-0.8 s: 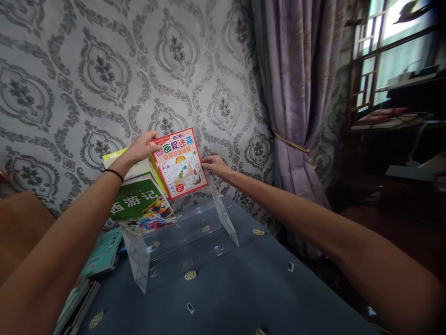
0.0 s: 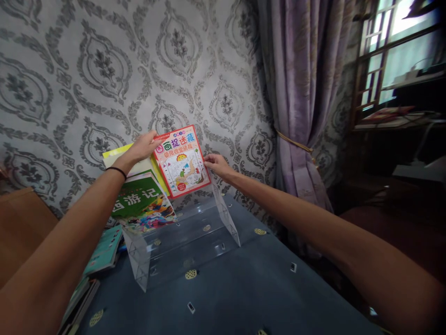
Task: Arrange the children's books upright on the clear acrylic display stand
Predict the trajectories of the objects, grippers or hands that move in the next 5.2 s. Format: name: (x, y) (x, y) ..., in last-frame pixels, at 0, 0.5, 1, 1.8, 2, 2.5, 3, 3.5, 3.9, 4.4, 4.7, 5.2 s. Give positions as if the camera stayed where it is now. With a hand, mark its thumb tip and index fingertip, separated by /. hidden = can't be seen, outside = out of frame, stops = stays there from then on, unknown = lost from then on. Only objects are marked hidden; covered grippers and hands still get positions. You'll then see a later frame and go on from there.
red-bordered picture puzzle book (图画捉迷藏): (182, 162) (182, 164) (182, 163) (179, 163) (160, 145) stops
green Journey to the West book (西游记): (143, 205) (143, 205) (143, 205) (143, 205) (143, 205) (145, 203) (148, 201) (145, 184) (159, 171) (178, 170) (181, 170) (182, 166)
left hand: (161, 141)/(157, 144) (159, 144)/(160, 142) (152, 144)/(158, 137) (136, 144)/(141, 139) (117, 149)/(122, 147) (91, 190)/(102, 182) (112, 209)/(117, 200) (105, 191)/(109, 182) (122, 178)/(124, 169) (149, 172)/(149, 165) (154, 174)/(155, 167) (158, 167)/(156, 161)
right hand: (203, 165)/(202, 163) (203, 164)/(201, 163) (203, 164)/(201, 163) (202, 162)/(199, 163) (207, 159)/(204, 158) (157, 193)/(156, 182) (143, 195)/(145, 191) (140, 174)/(145, 172) (157, 159)/(161, 157) (182, 156)/(185, 155) (189, 160)/(190, 161) (196, 171)/(200, 174)

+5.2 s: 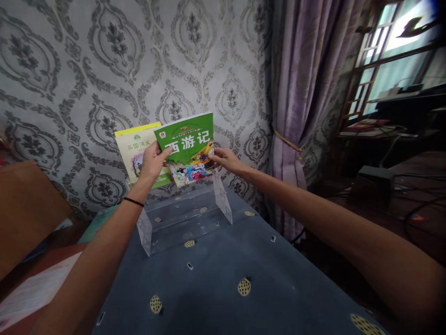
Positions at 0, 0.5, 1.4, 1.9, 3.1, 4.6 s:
green Journey to the West book (西游记): (187, 152) (190, 155) (193, 166) stops
left hand: (174, 148)/(170, 143) (175, 152)/(173, 148) (181, 159)/(179, 156) (176, 157)/(172, 161) (174, 159)/(173, 159) (159, 191)/(161, 191)
right hand: (205, 155)/(207, 159) (206, 159)/(208, 161) (214, 164)/(211, 157) (213, 161)/(211, 157) (213, 164)/(211, 160) (201, 207)/(195, 204)

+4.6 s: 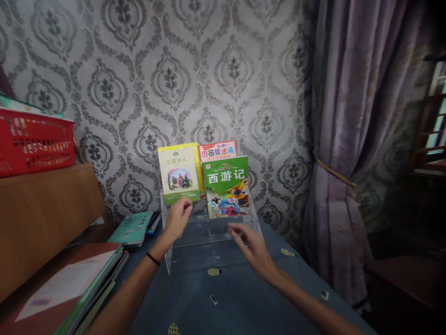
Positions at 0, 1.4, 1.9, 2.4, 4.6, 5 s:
right hand: (233, 232)/(226, 228) (196, 299)/(199, 311) (196, 298)/(197, 308) (199, 299)/(197, 309) (201, 301)/(194, 299) (200, 299)/(192, 298)

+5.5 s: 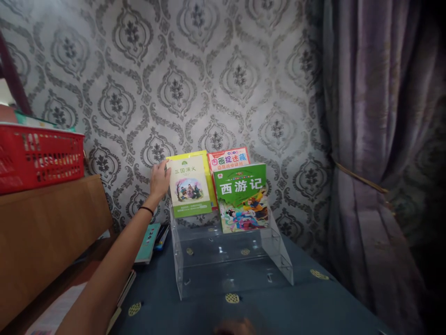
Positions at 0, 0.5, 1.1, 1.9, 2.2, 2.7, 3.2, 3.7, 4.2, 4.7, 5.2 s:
green Journey to the West book (西游记): (242, 198) (242, 198) (241, 199) (238, 197) (238, 197) (238, 197) (240, 196) (247, 196) (241, 224) (240, 227) (238, 204)
cream Three Kingdoms book (三国演义): (190, 186) (189, 186) (189, 187) (188, 183) (185, 172) (189, 174) (195, 176) (219, 183) (237, 185) (243, 194) (243, 198)
left hand: (168, 169)/(168, 161) (169, 166)/(169, 161) (169, 165)/(169, 163) (171, 160)/(170, 163) (164, 150)/(165, 152) unknown

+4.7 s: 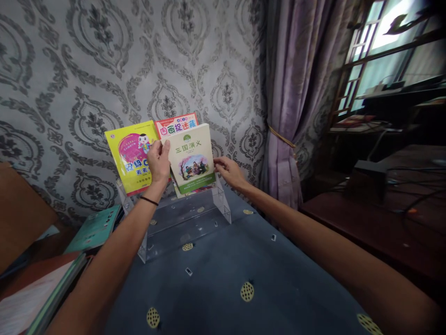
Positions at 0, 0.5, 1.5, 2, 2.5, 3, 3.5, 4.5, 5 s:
green Journey to the West book (西游记): (195, 191) (192, 172) (186, 133) stops
left hand: (169, 138)/(161, 153) (173, 145)/(166, 156) (169, 149)/(162, 154) (169, 160)/(165, 160) (168, 162)/(169, 164) (167, 165)/(170, 167) (168, 169)/(167, 169) (172, 174)/(169, 171) (172, 176)/(170, 172)
right hand: (216, 166)/(208, 163) (217, 170)/(210, 167) (215, 176)/(208, 175) (215, 175)/(208, 173) (213, 174)/(207, 172) (212, 175)/(207, 173) (214, 170)/(208, 165) (210, 153)/(203, 146) (210, 157)/(207, 145)

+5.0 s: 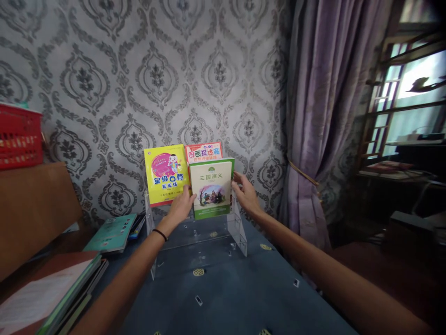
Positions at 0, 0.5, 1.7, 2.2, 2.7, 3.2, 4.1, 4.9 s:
cream Three Kingdoms book (三国演义): (211, 190) (211, 190) (209, 190) (209, 188) (209, 188) (209, 188) (210, 190) (196, 188)
left hand: (194, 195)/(192, 190) (183, 202)/(184, 197) (172, 238)/(179, 233) (191, 184)/(192, 188) (192, 179)/(193, 188) (193, 181)/(191, 190) (192, 184)/(190, 185) (181, 177)/(179, 180)
right hand: (232, 183)/(229, 171) (226, 195)/(224, 182) (214, 181)/(209, 171) (220, 170)/(223, 163) unknown

